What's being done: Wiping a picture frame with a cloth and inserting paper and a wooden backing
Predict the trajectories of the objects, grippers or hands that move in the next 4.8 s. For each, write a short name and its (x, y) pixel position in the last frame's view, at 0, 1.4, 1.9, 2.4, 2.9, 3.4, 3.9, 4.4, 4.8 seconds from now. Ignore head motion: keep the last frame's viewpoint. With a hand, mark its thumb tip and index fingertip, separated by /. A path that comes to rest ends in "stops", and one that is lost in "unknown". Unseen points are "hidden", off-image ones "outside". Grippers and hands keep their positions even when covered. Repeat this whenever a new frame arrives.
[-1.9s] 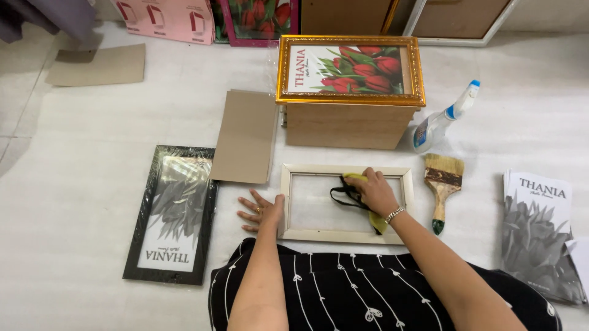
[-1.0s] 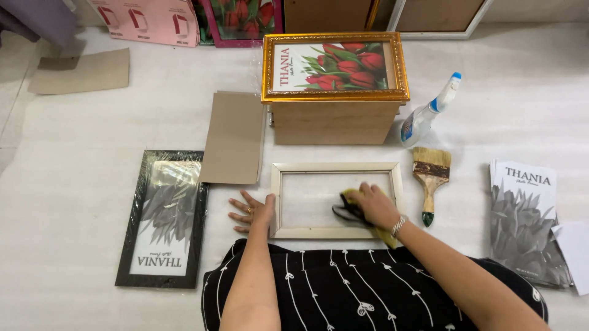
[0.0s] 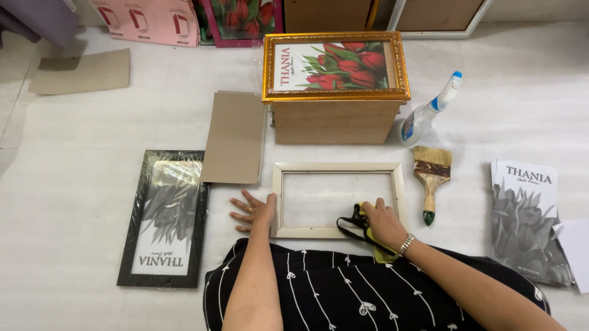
yellow cloth with black straps: (370, 230) (363, 212) (368, 207) (319, 207) (316, 212) (346, 208) (298, 200) (298, 205) (377, 211)
right hand: (373, 218)/(365, 211) (380, 195)/(388, 196) (382, 187)/(387, 185) (322, 194)/(325, 180) (322, 201)/(316, 190) (348, 200)/(345, 186) (296, 189)/(286, 183) (299, 195)/(286, 188) (389, 205)/(389, 185)

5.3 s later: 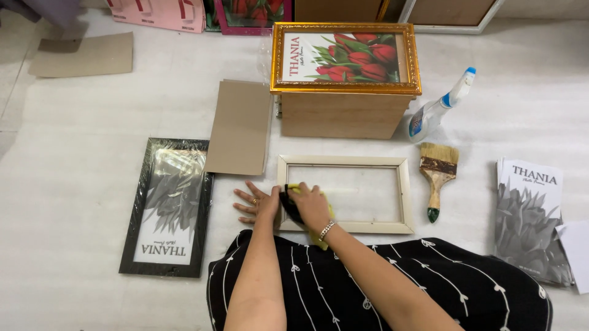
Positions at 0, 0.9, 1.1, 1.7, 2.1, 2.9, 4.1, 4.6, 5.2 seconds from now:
yellow cloth with black straps: (302, 210) (307, 204) (313, 208) (353, 208) (305, 205) (346, 215) (372, 189) (349, 190) (318, 191)
right hand: (301, 200)/(290, 193) (301, 200)/(296, 199) (309, 201)/(303, 201) (346, 203)/(338, 203) (298, 202)/(291, 203) (342, 209)/(335, 210) (372, 174)/(366, 169) (345, 178)/(336, 171) (315, 181)/(305, 179)

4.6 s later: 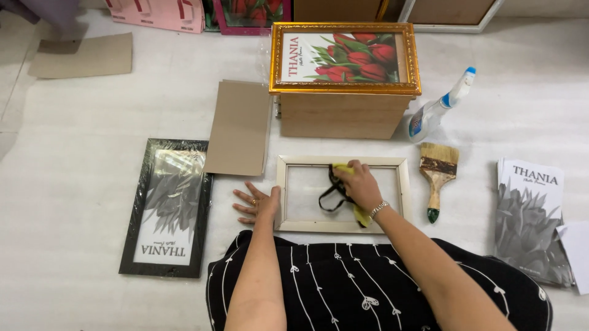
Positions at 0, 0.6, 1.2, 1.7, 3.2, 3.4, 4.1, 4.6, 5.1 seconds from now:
yellow cloth with black straps: (349, 190) (317, 192) (307, 198) (307, 213) (311, 208) (365, 203) (299, 207) (378, 206) (314, 214)
right hand: (344, 178)/(335, 172) (314, 182)/(304, 180) (304, 186)/(297, 185) (306, 203)/(295, 198) (308, 197)/(298, 191) (367, 194)/(357, 182) (298, 202)/(287, 194) (382, 197)/(371, 187) (309, 208)/(302, 208)

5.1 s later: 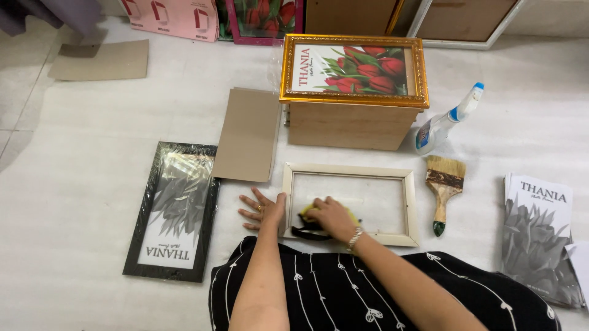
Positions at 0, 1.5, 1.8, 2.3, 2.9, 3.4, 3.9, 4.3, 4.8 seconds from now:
yellow cloth with black straps: (319, 222) (356, 227) (325, 216) (347, 220) (357, 222) (356, 218) (359, 215) (319, 210) (393, 208)
right hand: (315, 215)/(308, 215) (354, 224)/(350, 223) (323, 206)/(316, 203) (346, 212)/(338, 213) (351, 215)/(342, 216) (349, 209)/(344, 210) (352, 207)/(348, 208) (314, 202)/(306, 199) (392, 198)/(383, 193)

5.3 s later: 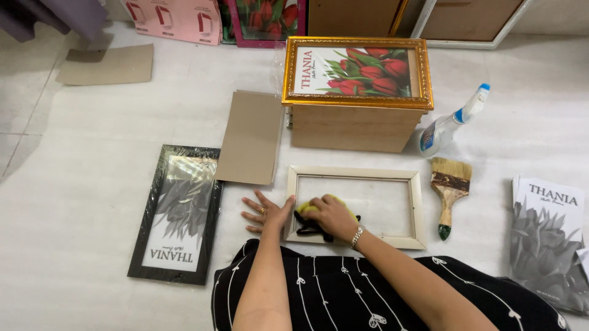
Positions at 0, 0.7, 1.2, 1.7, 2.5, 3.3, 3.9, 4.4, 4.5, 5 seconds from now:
yellow cloth with black straps: (318, 218) (346, 228) (361, 231) (361, 210) (316, 195) (362, 202) (311, 201) (376, 213) (377, 213) (304, 207)
left hand: (293, 195)/(255, 191) (294, 196)/(255, 192) (291, 195)/(254, 191) (290, 197)/(253, 193) (331, 198)/(321, 181) (377, 204)/(370, 184) (329, 205)/(318, 186) (396, 202)/(397, 187) (396, 202)/(398, 187) (320, 205)/(311, 185)
right hand: (315, 215)/(308, 215) (341, 216)/(332, 214) (363, 229)/(349, 227) (364, 204)/(353, 193) (409, 234)/(410, 215) (408, 206)/(425, 197) (415, 209)/(425, 196) stops

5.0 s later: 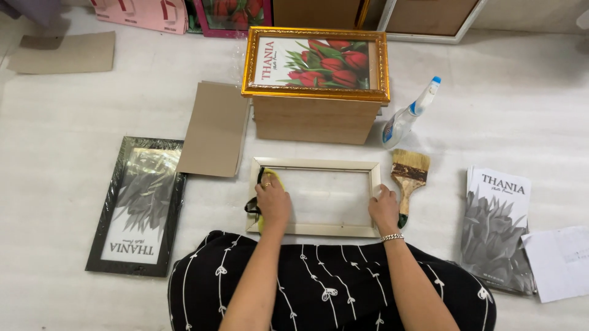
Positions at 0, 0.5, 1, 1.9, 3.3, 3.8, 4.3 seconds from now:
yellow cloth with black straps: (265, 196) (341, 205) (267, 198) (256, 210) (334, 218) (247, 223) (345, 225)
left hand: (282, 194)/(272, 175) (364, 199)/(370, 194) (282, 194)/(285, 183) (272, 209)/(278, 198) (362, 221)/(366, 218) (265, 221)/(274, 214) (367, 223)/(367, 215)

